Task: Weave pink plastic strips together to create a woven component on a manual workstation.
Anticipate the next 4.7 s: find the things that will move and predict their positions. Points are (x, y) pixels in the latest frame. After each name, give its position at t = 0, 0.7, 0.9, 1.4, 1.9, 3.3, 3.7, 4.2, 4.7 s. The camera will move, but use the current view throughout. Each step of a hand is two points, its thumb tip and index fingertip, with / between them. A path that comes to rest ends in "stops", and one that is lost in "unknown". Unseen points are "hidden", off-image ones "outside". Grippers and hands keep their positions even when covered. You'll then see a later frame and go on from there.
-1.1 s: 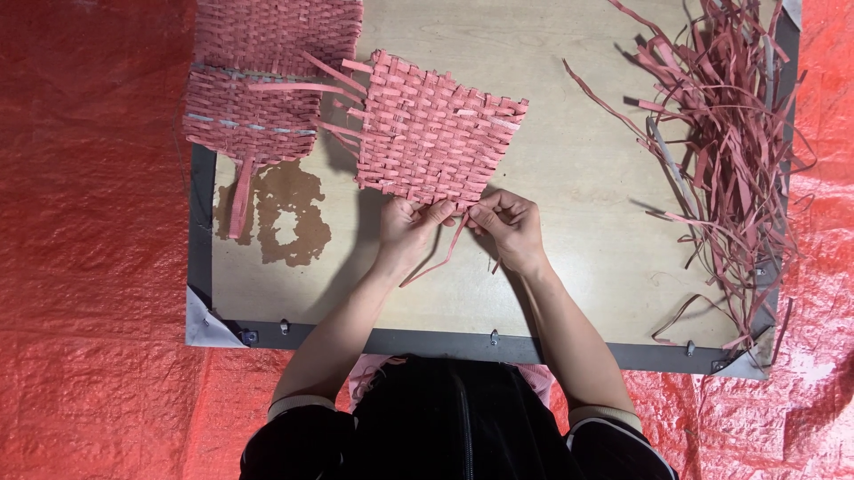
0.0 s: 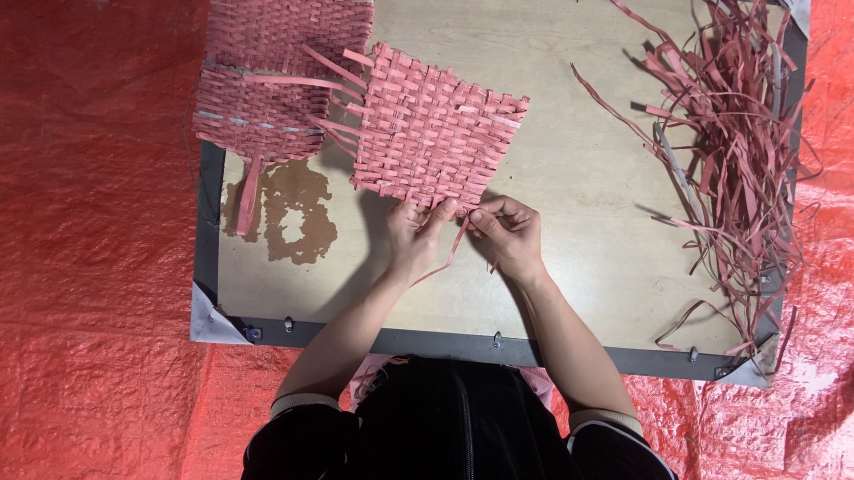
small pink woven panel: (432, 131) (431, 130) (440, 143) (439, 145) (433, 138) (411, 149) (420, 151) stops
left hand: (457, 202)/(453, 207) (454, 203)/(446, 190) (452, 211)/(442, 198) (453, 215)/(447, 205) (463, 197)/(458, 193) (451, 195)/(445, 185) (451, 200)/(455, 201) (462, 201)/(460, 186) (453, 190)/(461, 189)
right hand: (468, 210)/(472, 213) (471, 205)/(473, 207) (475, 201)/(473, 205) (464, 200)/(471, 201) (471, 202)/(475, 205) (481, 216)/(476, 204) (483, 214)/(471, 212) (514, 215)/(508, 195) (557, 223)/(520, 229)

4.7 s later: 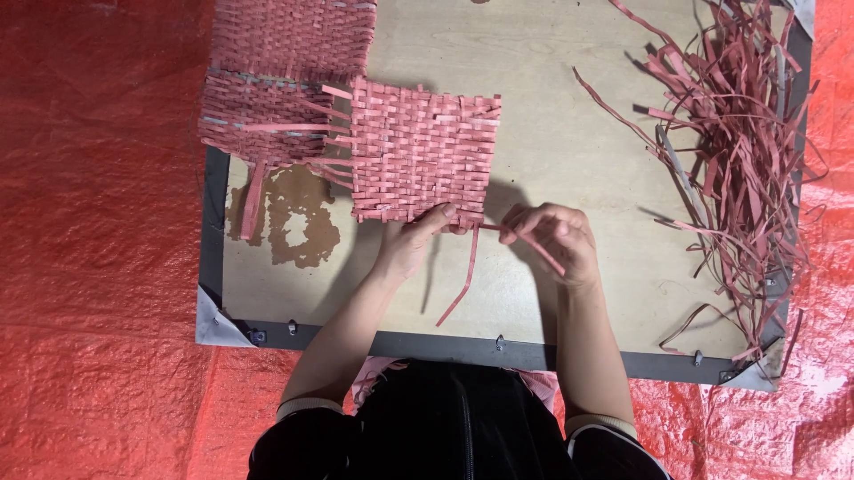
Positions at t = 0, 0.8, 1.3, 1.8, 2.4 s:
left hand: (453, 194)/(462, 193) (469, 219)/(464, 222) (470, 199)/(468, 216) (466, 193)/(470, 211) (452, 199)/(455, 213)
right hand: (557, 227)/(521, 233) (494, 228)/(497, 239) (505, 223)/(514, 235) (509, 218)/(517, 228) (501, 214)/(507, 222)

